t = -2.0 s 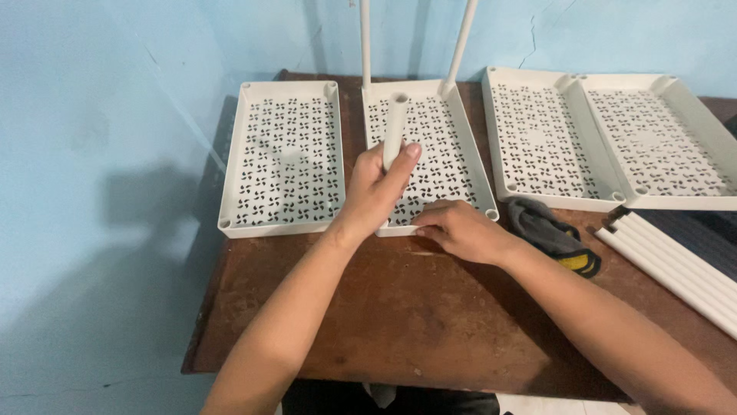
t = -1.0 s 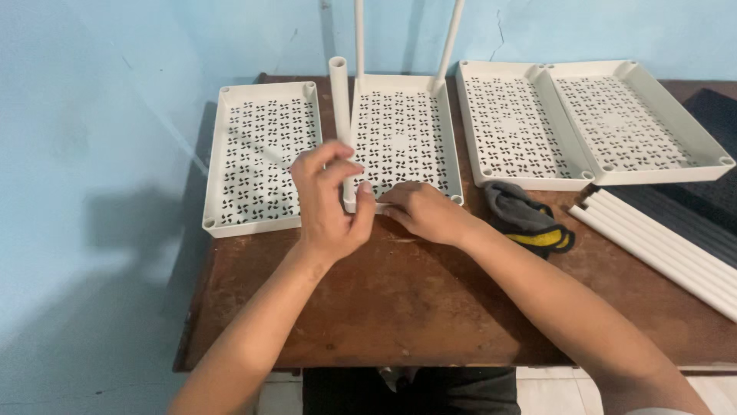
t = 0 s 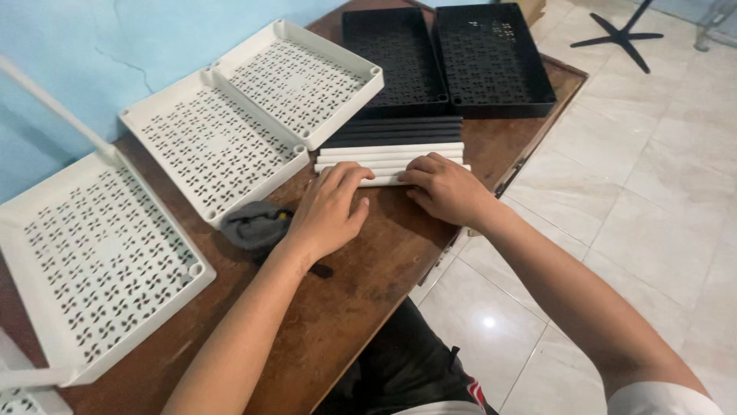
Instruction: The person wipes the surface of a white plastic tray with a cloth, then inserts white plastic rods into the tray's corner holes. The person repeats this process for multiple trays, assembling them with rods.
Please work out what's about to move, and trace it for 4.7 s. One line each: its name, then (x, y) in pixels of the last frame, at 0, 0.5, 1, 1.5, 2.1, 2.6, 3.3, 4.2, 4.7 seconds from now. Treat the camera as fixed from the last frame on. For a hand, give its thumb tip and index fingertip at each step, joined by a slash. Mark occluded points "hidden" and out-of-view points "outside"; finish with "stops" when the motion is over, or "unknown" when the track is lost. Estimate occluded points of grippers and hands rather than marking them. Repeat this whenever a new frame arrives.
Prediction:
white plastic rod: (389, 180) (383, 150) (317, 155) (237, 196) outside (74, 214) (98, 223) (40, 250) (35, 256)
left hand: (364, 201)/(368, 180) (355, 171)/(344, 140) (287, 127)/(256, 93) (141, 144)/(195, 165) (69, 220)/(59, 171) (150, 225)/(111, 181) (166, 236)/(150, 203) (195, 294)/(191, 293) (186, 296)/(185, 278)
right hand: (413, 194)/(404, 179) (429, 178)/(422, 164) (366, 193)/(366, 213) (319, 210)/(326, 233) (163, 245)/(158, 246) (191, 250)/(182, 241) (201, 253)/(203, 250) (86, 204)/(133, 214) (91, 216)/(140, 213)

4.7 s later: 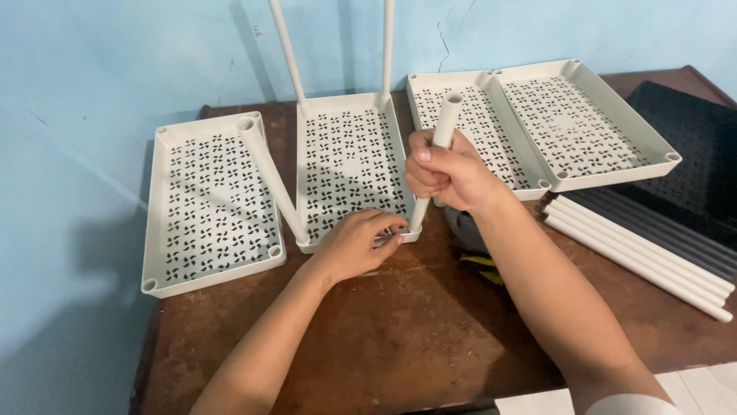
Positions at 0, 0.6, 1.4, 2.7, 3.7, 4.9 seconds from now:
left hand: (399, 240)/(403, 226) (417, 219)/(421, 211) (419, 223)/(427, 200) (423, 229)/(419, 218) (420, 226)/(428, 208) (397, 209)/(408, 182)
right hand: (420, 150)/(441, 165) (413, 133)/(439, 164) (406, 138)/(428, 169) (403, 183)/(422, 200) (415, 177)/(429, 186) (413, 184)/(436, 201)

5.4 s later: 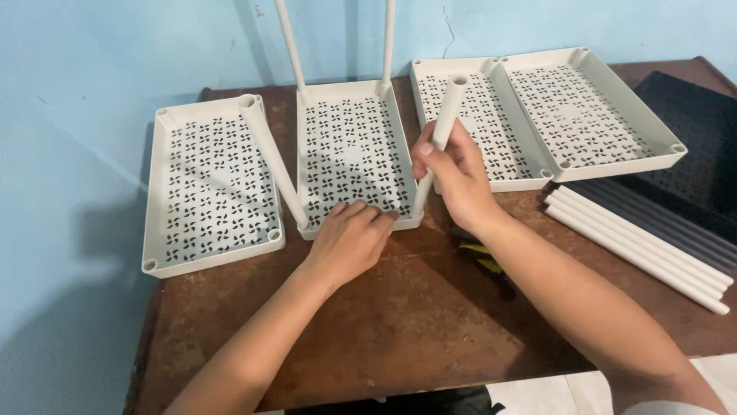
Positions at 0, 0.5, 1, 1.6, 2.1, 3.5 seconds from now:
white plastic rod: (275, 163) (275, 163) (283, 165) (281, 167) (291, 168) (294, 177)
white plastic rod: (439, 145) (440, 160) (444, 152) (442, 153) (440, 150) (446, 163)
left hand: (384, 228)/(393, 216) (368, 244)/(386, 230) (313, 155)/(299, 139) (307, 154)/(297, 184) (308, 151)/(313, 192) (324, 182)/(311, 216)
right hand: (420, 148)/(424, 147) (421, 154)/(449, 172) (413, 148)/(440, 170) (415, 154)/(443, 171) (406, 146)/(430, 171) (413, 182)/(442, 198)

